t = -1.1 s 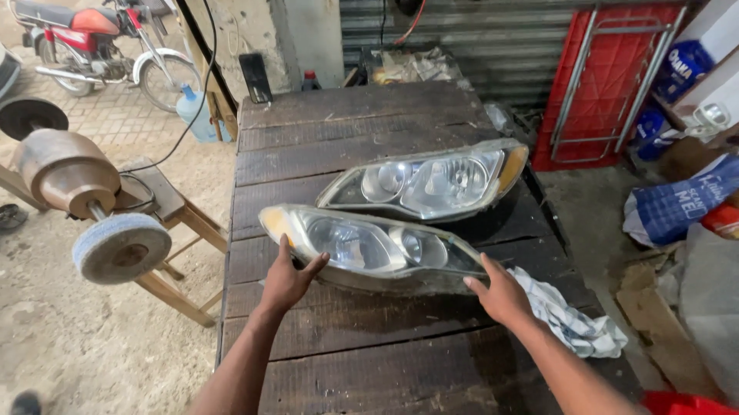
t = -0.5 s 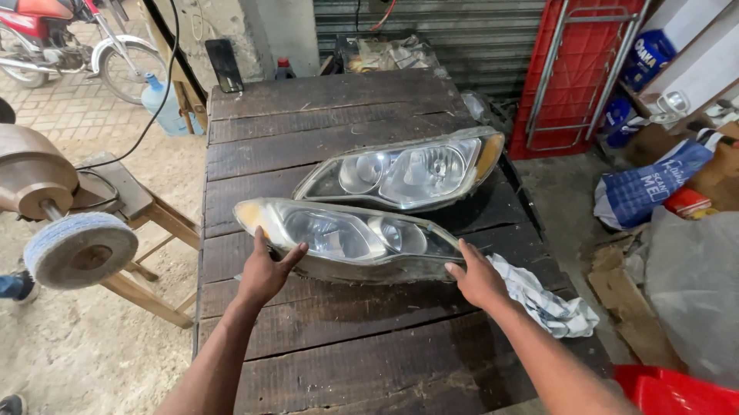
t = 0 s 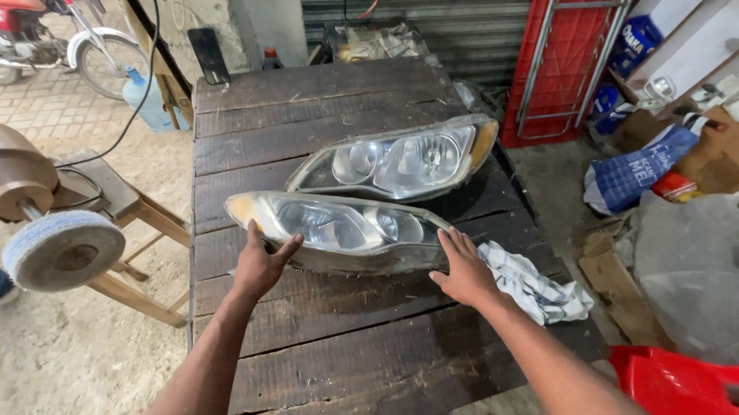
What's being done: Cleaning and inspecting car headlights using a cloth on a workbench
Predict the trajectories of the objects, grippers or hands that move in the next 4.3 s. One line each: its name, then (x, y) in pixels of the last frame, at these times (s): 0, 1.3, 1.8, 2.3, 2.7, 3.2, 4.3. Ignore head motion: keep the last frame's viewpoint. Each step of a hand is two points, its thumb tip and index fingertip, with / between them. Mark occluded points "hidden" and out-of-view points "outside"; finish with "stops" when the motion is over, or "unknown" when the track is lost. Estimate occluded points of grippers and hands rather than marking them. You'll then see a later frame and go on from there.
left hand: (302, 235)/(253, 223) (297, 249)/(252, 227) (267, 272)/(235, 242) (267, 266)/(252, 259) (264, 261)/(253, 259) (257, 257)/(261, 252) (302, 255)/(292, 214)

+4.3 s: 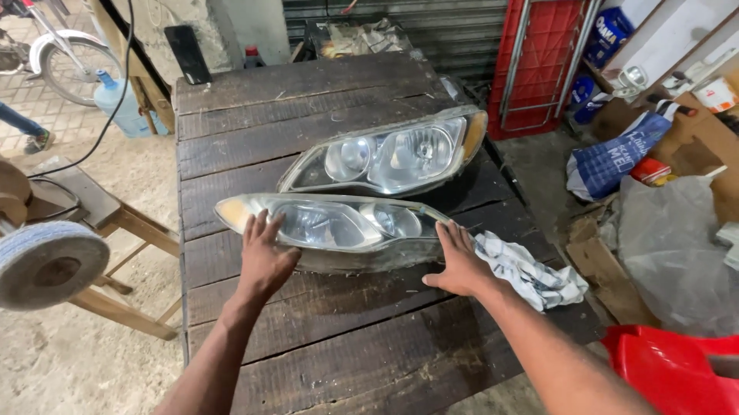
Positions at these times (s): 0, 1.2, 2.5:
right hand: (425, 280)/(441, 226) (407, 287)/(433, 235) (402, 288)/(421, 241)

